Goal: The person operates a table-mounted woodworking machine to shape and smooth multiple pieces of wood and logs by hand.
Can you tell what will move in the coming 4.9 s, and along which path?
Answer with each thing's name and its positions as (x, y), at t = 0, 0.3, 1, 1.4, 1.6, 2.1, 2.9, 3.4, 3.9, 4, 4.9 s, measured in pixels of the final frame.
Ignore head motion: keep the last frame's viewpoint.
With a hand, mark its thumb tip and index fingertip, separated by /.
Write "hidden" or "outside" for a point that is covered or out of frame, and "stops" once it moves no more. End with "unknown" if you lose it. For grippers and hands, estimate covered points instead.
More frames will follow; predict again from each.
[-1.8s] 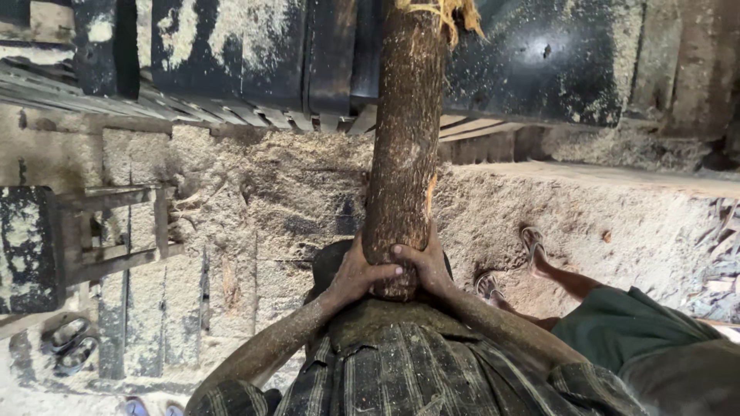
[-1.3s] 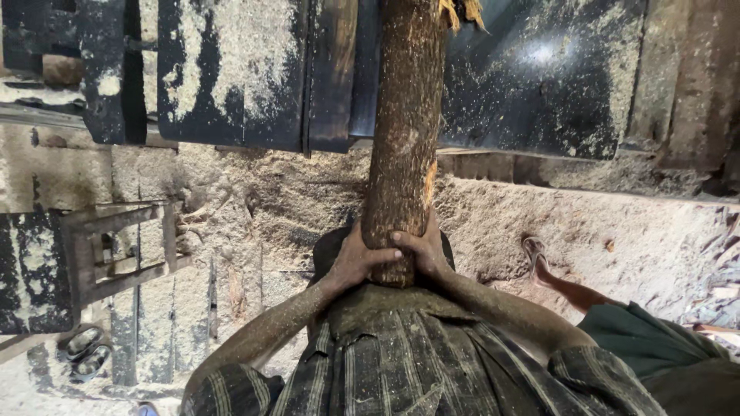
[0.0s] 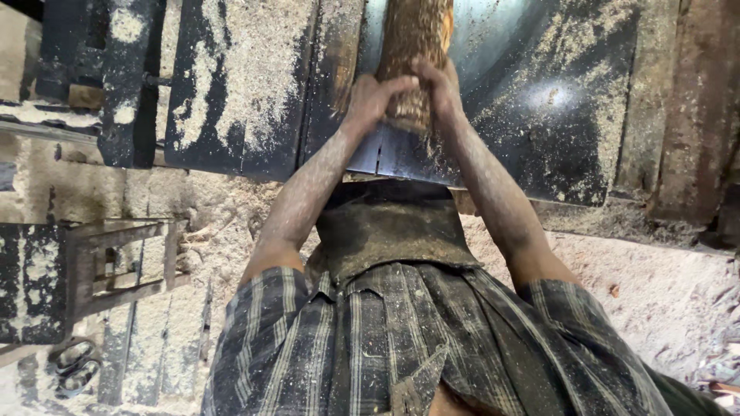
brown log with torn bark patches: (416, 49) (419, 30) outside outside outside (508, 131) (432, 193) (438, 175) (433, 153) (433, 146) (435, 66)
left hand: (410, 82)/(395, 91) (402, 71)/(394, 69) (295, 116)/(267, 92) (283, 129)/(267, 116) (284, 127)/(267, 116) (421, 171)/(399, 145) (406, 293)/(389, 260) (418, 310)/(388, 255) (413, 265)/(387, 222) (409, 253)/(386, 215) (412, 110)/(398, 83)
right hand: (420, 64)/(425, 53) (429, 46)/(446, 35) outside (569, 9)/(557, 18) (602, 18)/(582, 32) (475, 133)/(518, 89) (405, 287)/(451, 241) (410, 295)/(456, 249) (408, 255)/(451, 209) (407, 247)/(450, 201) (426, 113)/(462, 70)

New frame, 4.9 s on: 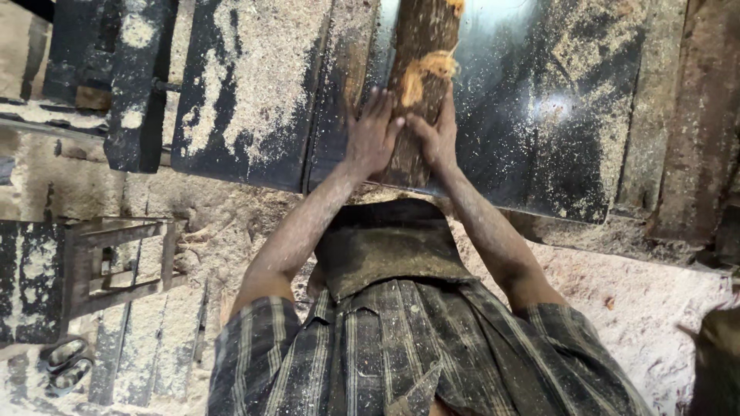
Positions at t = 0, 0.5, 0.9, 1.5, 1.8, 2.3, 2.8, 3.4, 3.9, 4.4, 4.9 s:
brown log with torn bark patches: (422, 75) (416, 41) (418, 4) (418, 4) (471, 107) (419, 202) (415, 171) (411, 95) (410, 61) (374, 53) (396, 4)
thick curved dark-barked log: hidden (682, 146) (682, 146) (682, 146) (682, 146) (682, 146) (682, 146) (682, 146) (682, 146) (682, 146) (701, 206)
left hand: (400, 118)/(387, 90) (300, 171)/(292, 176) (307, 143)/(302, 154) (304, 107)/(263, 83) (373, 185)/(339, 154) (386, 322)/(379, 280) (397, 305)/(380, 249) (398, 216)/(369, 161) (393, 136)/(365, 78) (349, 153)/(331, 121) (472, 155)/(459, 119)
right hand: (414, 121)/(451, 79) (436, 19)/outside (408, 127)/(425, 99) (389, 90)/(405, 62) (454, 71)/(493, 35) (379, 275)/(433, 222) (383, 240)/(433, 191) (383, 152)/(440, 108) (392, 92)/(441, 70) (650, 300)/(648, 317) (598, 272)/(632, 267)

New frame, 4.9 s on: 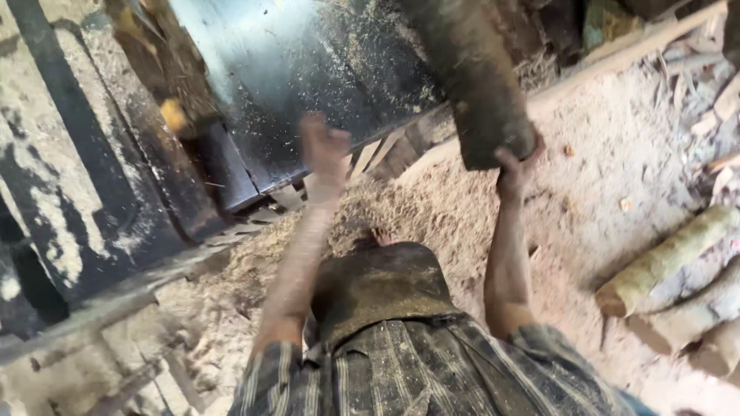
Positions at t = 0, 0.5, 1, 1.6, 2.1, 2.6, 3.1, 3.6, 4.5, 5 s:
thick curved dark-barked log: (474, 75) (403, 71) (362, 177) (371, 234) (345, 206) (342, 200) (314, 179) (312, 174) (284, 128) (261, 71)
left hand: (334, 136)/(305, 113) (392, 129)/(419, 120) (368, 252)/(390, 235) (405, 320)/(423, 299) (386, 294)/(408, 271) (378, 289)/(401, 267) (345, 259)/(371, 239) (411, 303)/(381, 263) (347, 218)/(341, 205) (290, 128)/(282, 127)
right hand: (510, 154)/(537, 130) (472, 145)/(457, 92) (437, 282)/(435, 206) (475, 349)/(460, 265) (458, 318)/(445, 235) (449, 318)/(439, 236) (412, 285)/(403, 208) (422, 290)/(411, 209) (359, 203)/(355, 124) (309, 106)/(301, 37)

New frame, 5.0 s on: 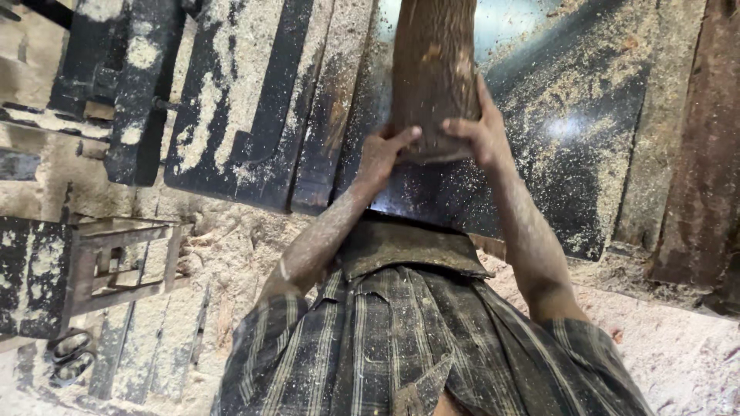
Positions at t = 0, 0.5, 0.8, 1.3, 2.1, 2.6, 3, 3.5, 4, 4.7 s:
thick curved dark-barked log: (434, 75) (487, 29) (502, 41) (512, 151) (434, 242) (429, 240) (430, 243) (434, 246) (425, 230) (428, 187)
left hand: (416, 132)/(405, 125) (407, 203)/(406, 195) (411, 233)/(412, 228) (412, 203)/(415, 199) (403, 323)/(404, 295) (394, 327)/(395, 302) (396, 348)/(384, 307) (385, 407)/(371, 339) (375, 376)/(363, 320) (376, 326)/(373, 288)
right hand: (447, 129)/(480, 71) (524, 32)/(531, 26) (517, 177)/(532, 172) (566, 221)/(530, 210) (451, 322)/(446, 289) (445, 323)/(442, 296) (444, 342)/(456, 305) outside/(463, 332) (433, 389)/(455, 306) (419, 343)/(456, 270)

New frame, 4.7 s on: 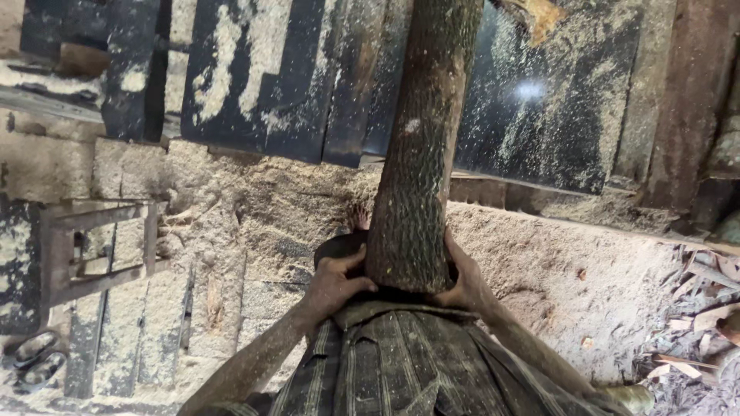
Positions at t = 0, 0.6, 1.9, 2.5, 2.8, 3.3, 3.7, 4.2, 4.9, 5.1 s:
thick curved dark-barked log: (423, 139) (422, 68) hidden (462, 139) (441, 166) (400, 227) (400, 218) (406, 199) (387, 138) (384, 127)
small orange wood scrap: (534, 16) (534, 16) (529, 127) hidden hidden hidden hidden hidden hidden hidden
left hand: (373, 287)/(367, 250) (377, 178)/(371, 150) (334, 113)/(322, 92) (420, 170)/(420, 161) (389, 246)/(393, 232) (340, 325)/(364, 314) (345, 315)/(369, 312) (356, 301)/(374, 294) (342, 286)/(340, 223) (353, 275)/(334, 205)
right hand: (419, 301)/(450, 226) (432, 182)/(467, 118) (524, 85)/(534, 65) (480, 107)/(505, 74) (435, 170)/(471, 135) (386, 264)/(429, 221) (390, 254)/(424, 213) (420, 264)/(420, 231) (401, 266)/(388, 238) (396, 243)/(378, 221)

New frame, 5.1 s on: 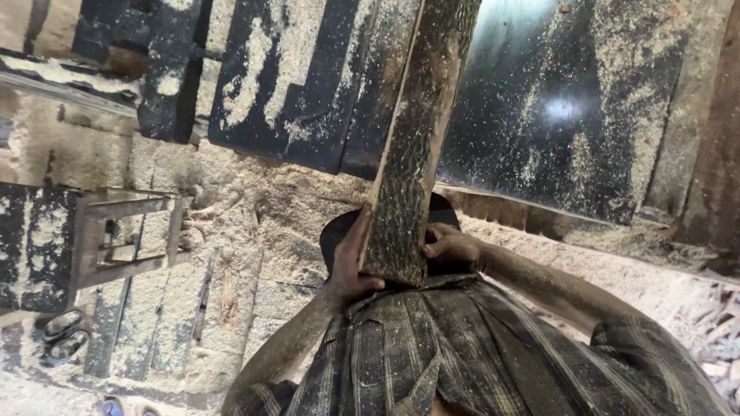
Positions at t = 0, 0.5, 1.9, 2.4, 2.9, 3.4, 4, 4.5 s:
thick curved dark-barked log: (420, 139) (409, 93) hidden hidden hidden hidden hidden hidden
curved pale plank with bark edge: hidden hidden hidden (487, 40) (442, 116) outside (519, 330) (457, 336)
left hand: (379, 280)/(364, 211) (381, 207)/(363, 151) (375, 116)/(342, 85) (399, 217)/(382, 209) (387, 230)/(382, 223) outside outside outside
right hand: (422, 254)/(404, 233) (423, 184)/(401, 178) (477, 167)/(508, 146) (537, 88)/(572, 74) (449, 195)/(454, 160) (387, 382)/(337, 368) (555, 343)/(509, 334) (474, 253)/(475, 237)

